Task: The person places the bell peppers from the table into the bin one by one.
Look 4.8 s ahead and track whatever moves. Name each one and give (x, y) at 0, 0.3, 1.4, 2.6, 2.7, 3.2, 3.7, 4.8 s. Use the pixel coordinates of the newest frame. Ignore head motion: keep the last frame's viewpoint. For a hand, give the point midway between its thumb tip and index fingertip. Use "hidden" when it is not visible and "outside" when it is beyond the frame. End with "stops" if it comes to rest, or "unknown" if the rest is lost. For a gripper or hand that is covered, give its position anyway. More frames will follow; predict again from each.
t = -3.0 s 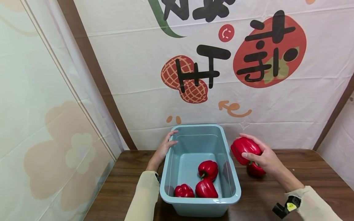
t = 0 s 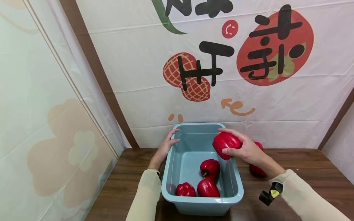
red bell pepper: (227, 145) (224, 146) (216, 149) (214, 152) (214, 152) (213, 152) (213, 153) (208, 176)
right hand: (215, 141) (211, 142) (202, 146) (200, 151) (200, 151) unknown

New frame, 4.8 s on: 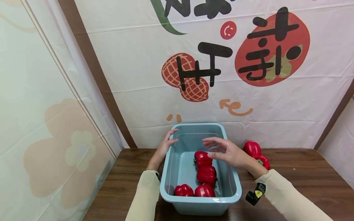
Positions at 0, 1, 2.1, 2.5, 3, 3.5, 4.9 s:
right hand: (199, 148) (211, 142) (241, 139) (246, 142) (251, 143) (254, 148) (246, 157)

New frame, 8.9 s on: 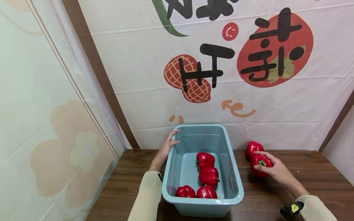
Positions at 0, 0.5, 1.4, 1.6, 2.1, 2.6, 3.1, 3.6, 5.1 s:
red bell pepper: (262, 165) (263, 162) (263, 159) (262, 158) (258, 159) (256, 158) (255, 156) (252, 154) (240, 150)
right hand: (249, 157) (251, 154) (250, 152) (249, 152) (246, 154) (244, 153) (242, 151) (240, 150) (228, 147)

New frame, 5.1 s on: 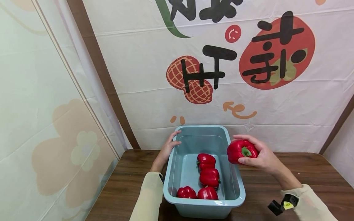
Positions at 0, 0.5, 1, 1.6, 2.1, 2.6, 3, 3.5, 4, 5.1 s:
red bell pepper: (242, 152) (237, 151) (233, 151) (229, 152) (226, 152) (223, 154) (222, 156) (221, 157) (221, 157) (219, 185)
right hand: (230, 148) (225, 148) (221, 148) (216, 149) (213, 150) (209, 153) (207, 154) (207, 156) (207, 156) (207, 150)

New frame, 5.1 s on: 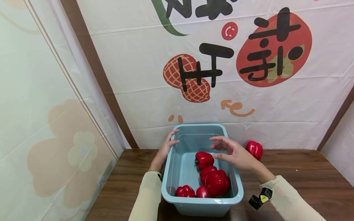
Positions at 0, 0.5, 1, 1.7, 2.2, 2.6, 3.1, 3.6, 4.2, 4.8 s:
right hand: (205, 148) (211, 143) (225, 134) (240, 133) (246, 135) (249, 138) (249, 140) (246, 144) stops

